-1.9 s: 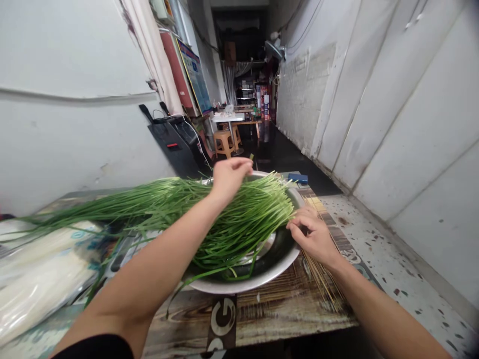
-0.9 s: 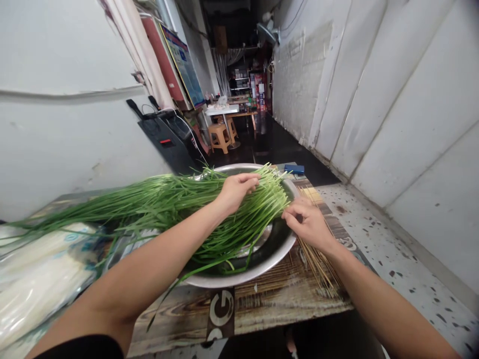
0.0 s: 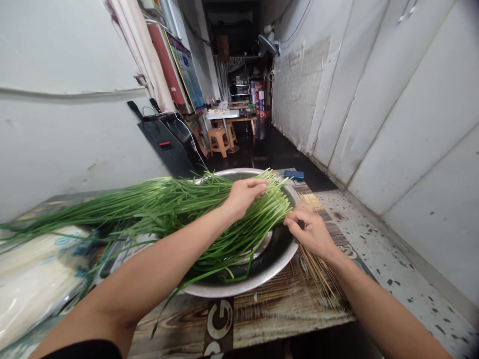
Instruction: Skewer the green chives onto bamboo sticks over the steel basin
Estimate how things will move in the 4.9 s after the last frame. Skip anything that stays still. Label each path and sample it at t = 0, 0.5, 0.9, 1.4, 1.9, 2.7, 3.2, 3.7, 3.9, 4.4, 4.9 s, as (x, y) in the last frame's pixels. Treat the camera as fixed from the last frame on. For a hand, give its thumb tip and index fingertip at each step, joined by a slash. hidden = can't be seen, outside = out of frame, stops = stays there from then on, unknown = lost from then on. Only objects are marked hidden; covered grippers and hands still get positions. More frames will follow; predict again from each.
left hand: (269, 186)/(269, 183) (269, 187)/(269, 184) (269, 188)/(268, 184) (269, 188)/(268, 185) (268, 190)/(268, 186) (258, 187)/(261, 189) (268, 190)/(271, 187) stops

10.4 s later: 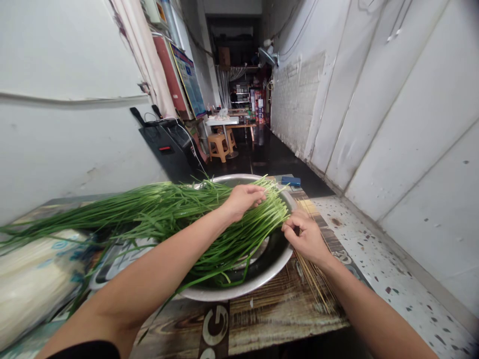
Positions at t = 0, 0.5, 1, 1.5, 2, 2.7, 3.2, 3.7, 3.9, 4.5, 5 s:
left hand: (265, 195)/(267, 193) (264, 196)/(266, 192) (263, 195)/(265, 192) (262, 196)/(265, 191) (263, 196)/(265, 191) (251, 188)/(252, 184) unknown

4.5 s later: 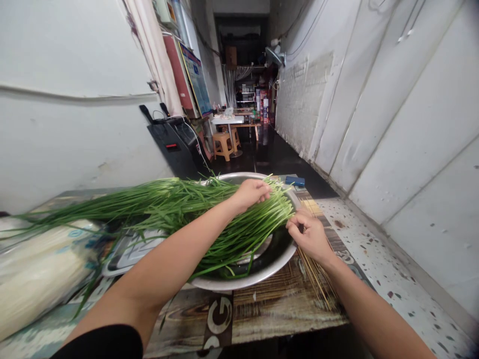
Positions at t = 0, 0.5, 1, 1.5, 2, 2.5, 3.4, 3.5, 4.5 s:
left hand: (269, 189)/(272, 193) (270, 190)/(273, 193) (269, 191)/(272, 192) (269, 191)/(272, 190) (274, 195)/(275, 192) (261, 187)/(261, 186) (267, 188)/(271, 187) stops

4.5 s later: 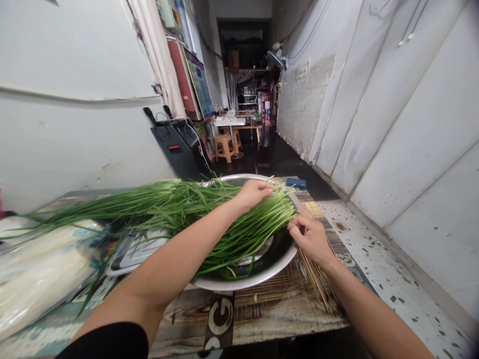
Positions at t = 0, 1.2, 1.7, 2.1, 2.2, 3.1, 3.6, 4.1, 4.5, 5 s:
left hand: (273, 192)/(276, 190) (271, 194)/(275, 191) (271, 192)/(275, 191) (271, 193)/(275, 191) (271, 193)/(275, 191) (273, 197)/(278, 195) (263, 190)/(265, 185) (263, 186)/(266, 186) (257, 172)/(261, 170) (269, 180)/(270, 177)
right hand: (291, 224)/(293, 234) (291, 224)/(295, 234) (292, 224)/(294, 234) (292, 224)/(294, 234) (292, 224)/(294, 234) (292, 224)/(297, 235) (292, 224)/(295, 235) (291, 223)/(293, 233) (298, 200)/(293, 203) (298, 202)/(290, 198)

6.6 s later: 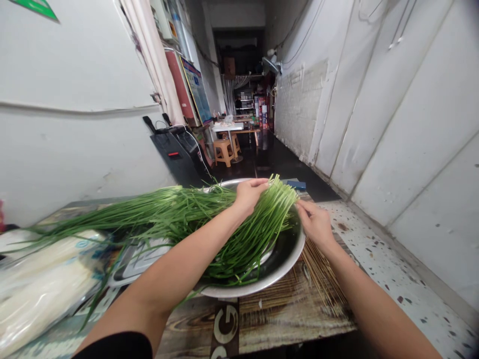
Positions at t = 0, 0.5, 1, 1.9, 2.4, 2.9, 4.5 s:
bamboo skewer of green chives: (265, 218) (265, 219) (265, 218) (266, 220) (278, 184) (273, 143) (98, 176)
left hand: (270, 184)/(269, 180) (270, 185)/(270, 181) (267, 185)/(272, 178) (280, 189)/(281, 191) (261, 209)/(258, 209) (226, 214)/(223, 208) (37, 196)/(46, 193)
right hand: (298, 206)/(292, 203) (298, 207)/(291, 203) (299, 206)/(292, 202) (298, 205)/(292, 206) (329, 160)/(322, 159) (319, 81)/(313, 90) (135, 173)/(132, 177)

